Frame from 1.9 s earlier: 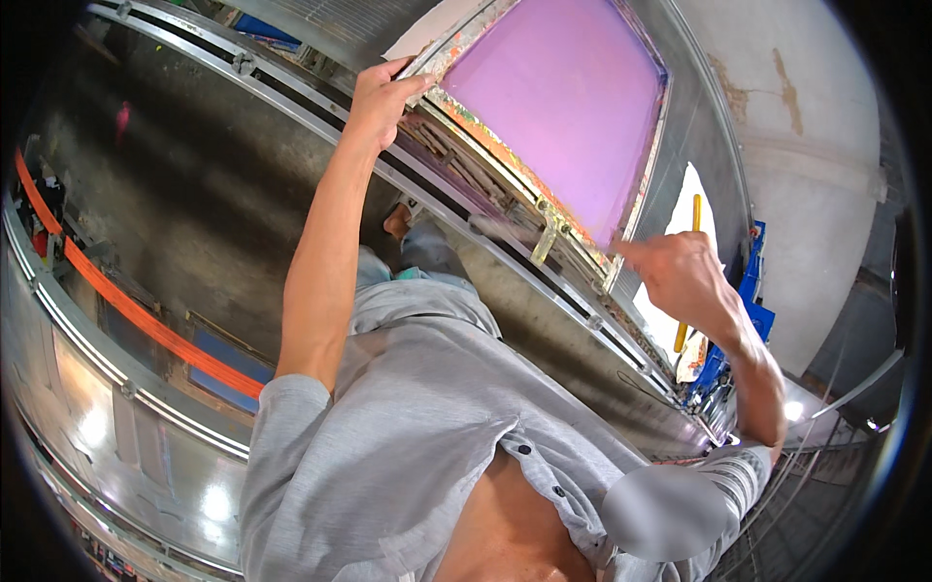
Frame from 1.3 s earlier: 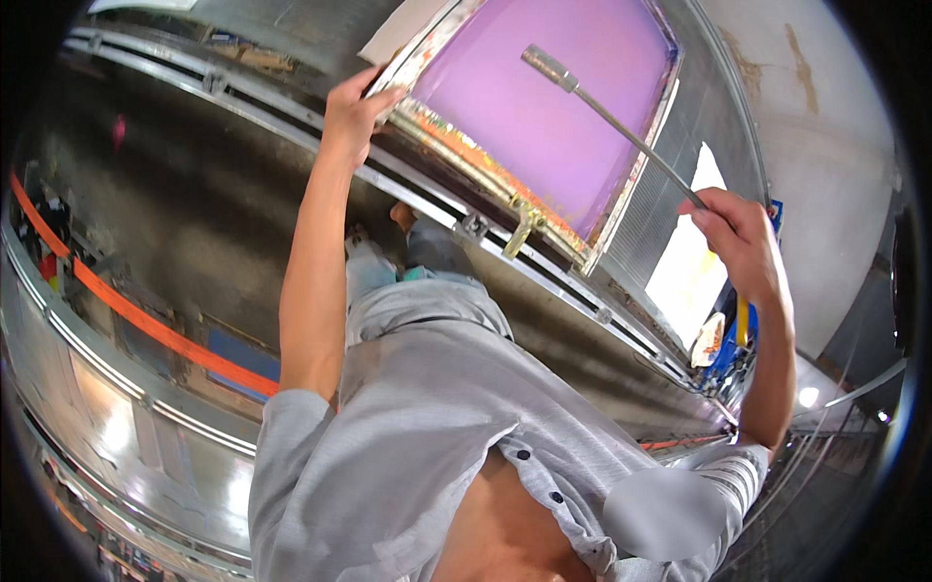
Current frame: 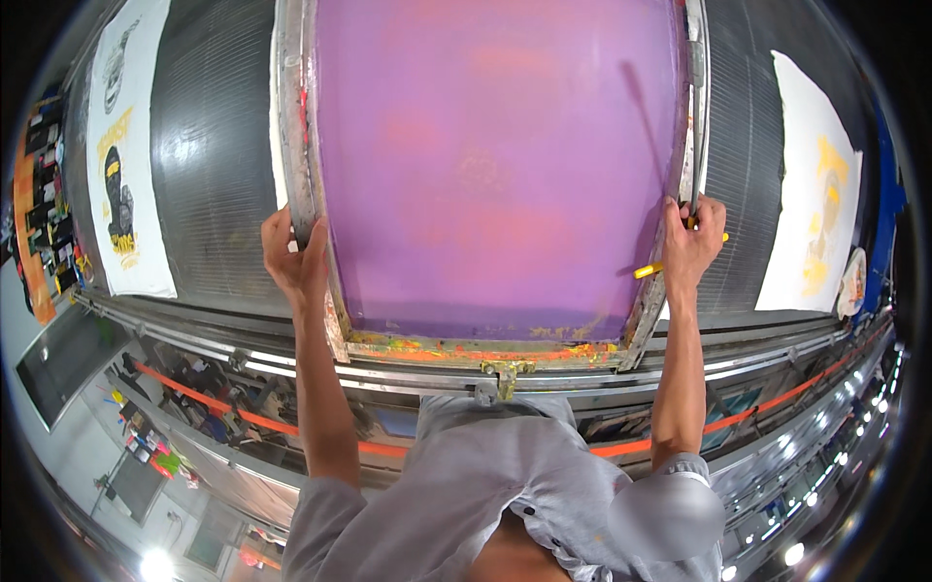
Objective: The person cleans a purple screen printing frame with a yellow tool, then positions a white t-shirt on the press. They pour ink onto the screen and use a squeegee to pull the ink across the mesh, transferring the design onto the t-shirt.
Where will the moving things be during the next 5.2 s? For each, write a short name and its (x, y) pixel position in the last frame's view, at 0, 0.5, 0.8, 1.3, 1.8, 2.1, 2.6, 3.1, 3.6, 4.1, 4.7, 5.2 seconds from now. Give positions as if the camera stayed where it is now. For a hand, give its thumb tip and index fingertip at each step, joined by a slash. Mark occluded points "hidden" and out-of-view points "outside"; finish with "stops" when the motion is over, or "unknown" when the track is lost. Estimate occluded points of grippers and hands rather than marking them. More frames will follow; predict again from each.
purple screen printing frame: (495, 145) (497, 127) (483, 130) (483, 130) (486, 130) (503, 127) (472, 235) (418, 339) (431, 337) (424, 296) (484, 176) (494, 146)
T-wrench with yellow handle: (696, 153) (684, 160) (688, 165) (689, 178) (695, 177) (677, 145) (587, 311) (506, 510) (567, 484) (578, 398) (669, 148) (683, 148)
left hand: (319, 223)/(298, 203) (324, 222)/(292, 202) (517, 228)/(500, 165) (561, 233)/(563, 152) (561, 232)/(565, 150) (354, 268)/(318, 263) (327, 323)/(330, 308) (295, 339)/(286, 301) (297, 342)/(290, 303) (301, 324)/(293, 285) (353, 290)/(321, 275) (333, 226)/(310, 205)
right hand: (670, 201)/(684, 207) (662, 208)/(676, 215) (663, 210)/(677, 219) (660, 218)/(677, 229) (661, 215)/(677, 225) (665, 198)/(670, 210) (664, 362)/(667, 336) (556, 567)/(537, 539) (618, 525)/(613, 507) (650, 484)/(659, 458) (645, 188)/(672, 197) (663, 199)/(676, 210)

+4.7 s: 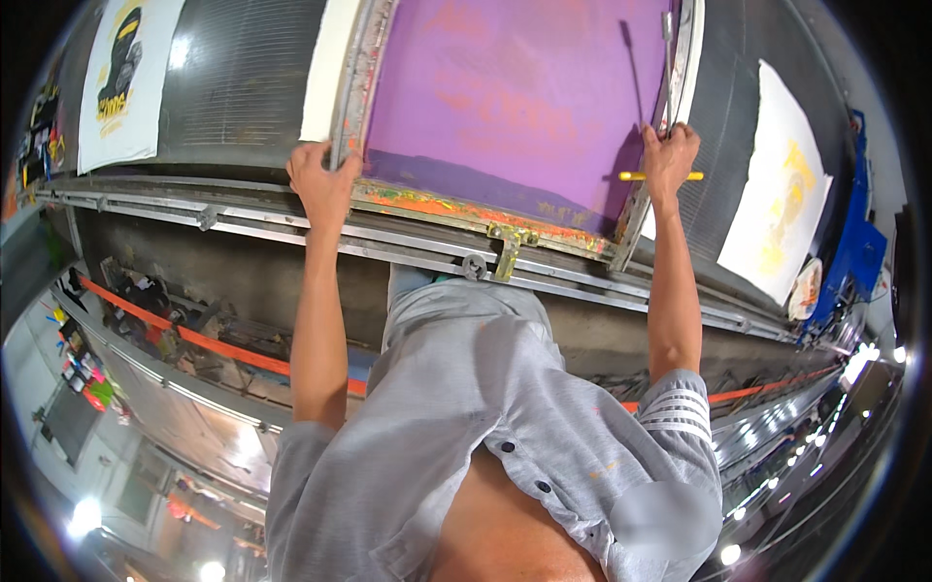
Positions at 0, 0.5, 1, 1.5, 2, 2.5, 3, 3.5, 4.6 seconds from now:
purple screen printing frame: (517, 73) (523, 59) (518, 60) (512, 66) (527, 50) (521, 51) (527, 42) (532, 33) (535, 33)
T-wrench with yellow handle: (667, 99) (678, 102) (677, 113) (679, 116) (683, 124) (689, 128) (688, 128) (683, 133) (682, 142)
left hand: (360, 155)/(329, 136) (364, 84)/(346, 63) (354, 99)/(334, 73) (348, 94)/(327, 66) (535, 176)/(540, 105) (533, 175)/(543, 107) (536, 171)/(544, 104) (573, 134)/(575, 69) (572, 139)/(576, 78)
right hand: (642, 126)/(663, 140) (657, 137)/(666, 148) (655, 144)/(663, 155) (658, 148)/(667, 156) (661, 150)/(669, 162) (663, 153)/(671, 159) (662, 156)/(668, 168) (657, 159)/(667, 170) (653, 165)/(664, 174)

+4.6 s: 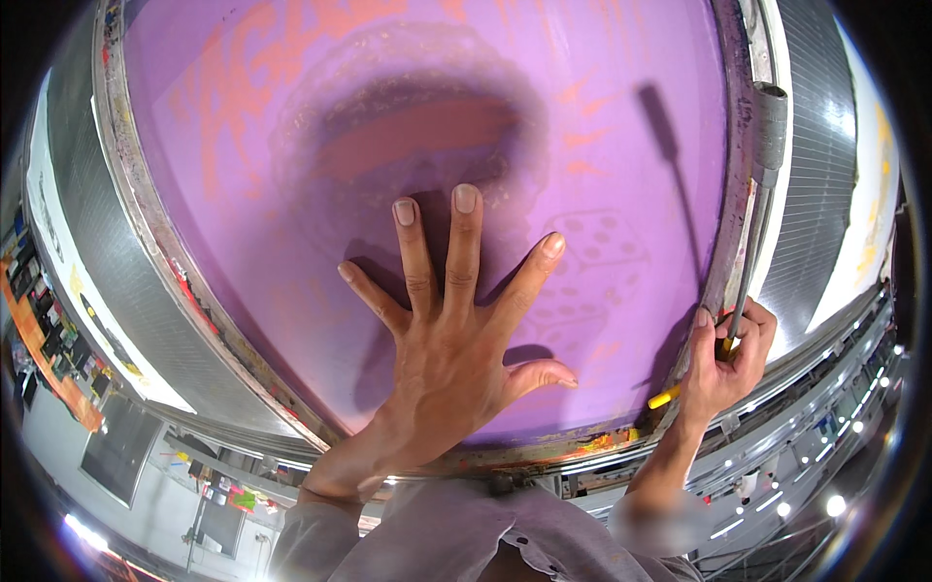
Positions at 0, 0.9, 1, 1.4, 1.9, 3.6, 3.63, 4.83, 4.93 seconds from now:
purple screen printing frame: (430, 204) (425, 212) (424, 215) (407, 203) (413, 172) stops
T-wrench with yellow handle: (754, 247) (750, 252) (751, 251) (744, 217) (692, 173) (648, 194) (672, 201) (791, 411) (792, 404)
left hand: (556, 379)/(542, 251) (537, 390)/(512, 267) (536, 388)/(510, 267) (537, 372)/(511, 261) (515, 315)/(496, 239) (425, 248)/(367, 196) (426, 239)/(365, 188) (868, 319)/(859, 300) (880, 292)/(871, 280)
right hand: (704, 311)/(720, 330) (703, 311)/(718, 332) (703, 311)/(718, 331) (711, 303)/(726, 312) (712, 247)/(725, 245) (673, 268)/(681, 272) (672, 268)/(680, 271) (782, 409)/(775, 413) (785, 401)/(778, 407)

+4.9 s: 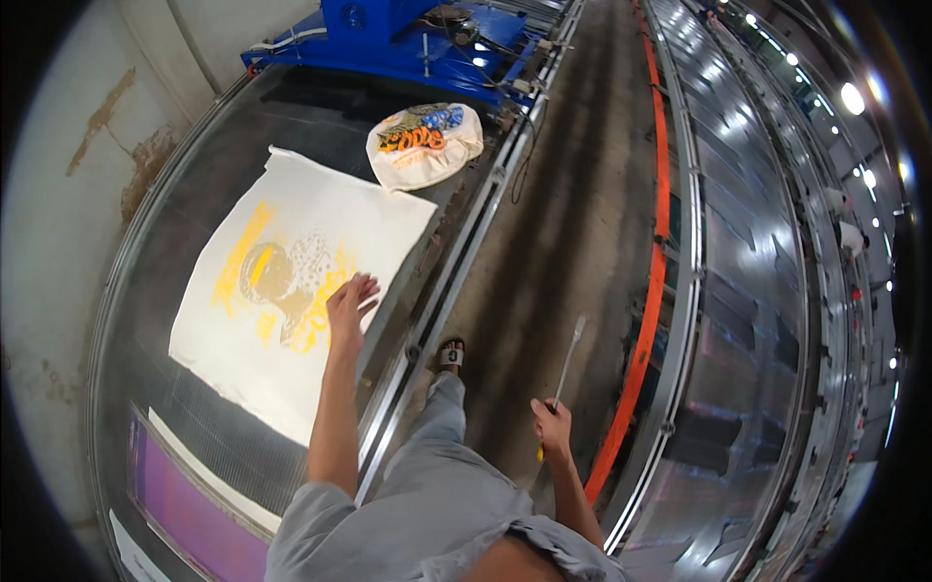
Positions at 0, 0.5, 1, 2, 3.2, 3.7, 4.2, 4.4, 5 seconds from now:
T-wrench with yellow handle: (564, 375) (594, 262) (491, 137) (493, 123) (544, 158) (600, 216) (590, 186) (560, 165) (489, 156)
cream t-shirt with full-color print: (424, 144) (431, 155) (463, 155) (424, 173) (425, 190) (433, 194) stops
left hand: (356, 275)/(367, 276) (395, 179)/(389, 191) (486, 153)/(478, 142) (481, 241)/(478, 245) (485, 204)/(454, 192) (517, 213)/(482, 205) (524, 212)/(485, 205) (498, 221)/(465, 217) (456, 265)/(445, 276)
right hand: (536, 399)/(542, 409) (573, 285)/(579, 297) (495, 166)/(492, 168) (506, 148)/(500, 149) (547, 176)/(542, 179) (610, 226)/(610, 230) (597, 202)/(594, 207) (568, 185)/(567, 187) (507, 175)/(506, 169)

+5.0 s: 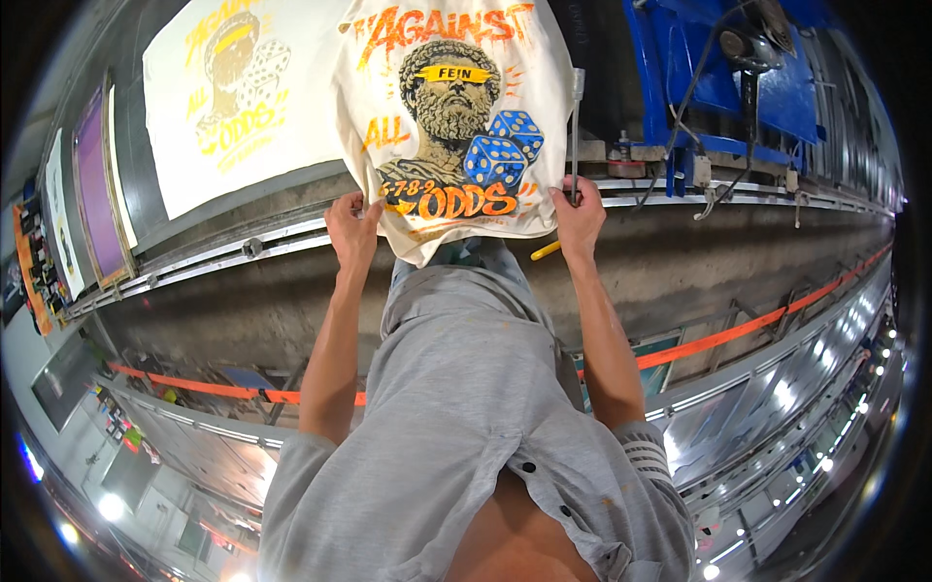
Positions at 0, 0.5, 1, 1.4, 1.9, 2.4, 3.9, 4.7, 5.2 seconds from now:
purple screen printing frame: (99, 186) (99, 186) (99, 186) (99, 186) (99, 186) (99, 186) (99, 186) (99, 186) (107, 211)
T-wrench with yellow handle: (574, 153) (576, 153) (574, 152) (571, 151) (574, 146) (656, 158) (179, 272) (147, 191) (135, 203)
cream t-shirt with full-color print: (454, 116) (451, 117) (452, 115) (454, 114) (455, 116) (481, 94) (442, 56) stops
left hand: (380, 204)/(364, 200) (380, 203)/(367, 195) (381, 207)/(370, 197) (380, 206)/(369, 196) (395, 195)/(394, 186) (404, 252)/(400, 247) (206, 322)/(210, 320) (117, 247)/(113, 240) (120, 252)/(113, 230)
right hand: (553, 192)/(565, 186) (553, 191)/(566, 181) (556, 190)/(568, 179) (557, 190)/(568, 179) (564, 186)/(572, 177) (608, 182)/(615, 189) (159, 269)/(170, 265) (149, 213)/(155, 215) (137, 222)/(139, 221)

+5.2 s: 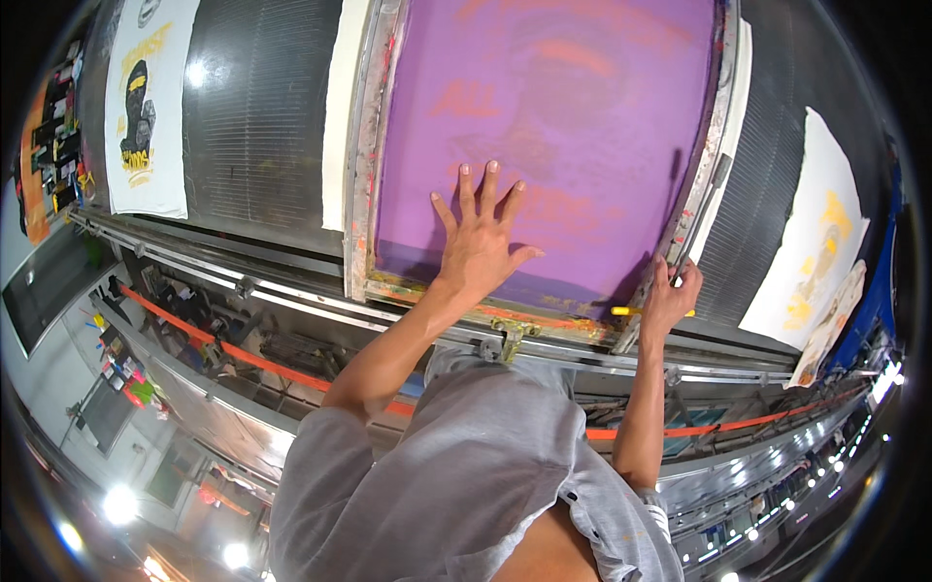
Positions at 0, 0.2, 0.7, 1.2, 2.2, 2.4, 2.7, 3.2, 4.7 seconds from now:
purple screen printing frame: (546, 138) (545, 132) (544, 127) (542, 126) (553, 118) (562, 103) (544, 91) (601, 78) (155, 118)
T-wrench with yellow handle: (692, 240) (697, 245) (703, 248) (708, 256) (688, 248) (699, 195) (682, 149) (773, 167) (230, 93)
left hand: (536, 253)/(518, 184) (537, 258)/(520, 186) (540, 249)/(530, 175) (544, 230)/(538, 153) (554, 222)/(545, 146) (506, 206)/(478, 147) (354, 315)/(331, 303) (314, 345)/(315, 341) (127, 163)/(123, 156)
right hand: (661, 258)/(672, 264) (662, 257)/(674, 263) (661, 264)/(672, 265) (665, 267)/(674, 269) (674, 255)/(692, 257) (684, 218)/(704, 219) (678, 185)/(698, 186) (765, 199)/(780, 205) (225, 128)/(237, 112)

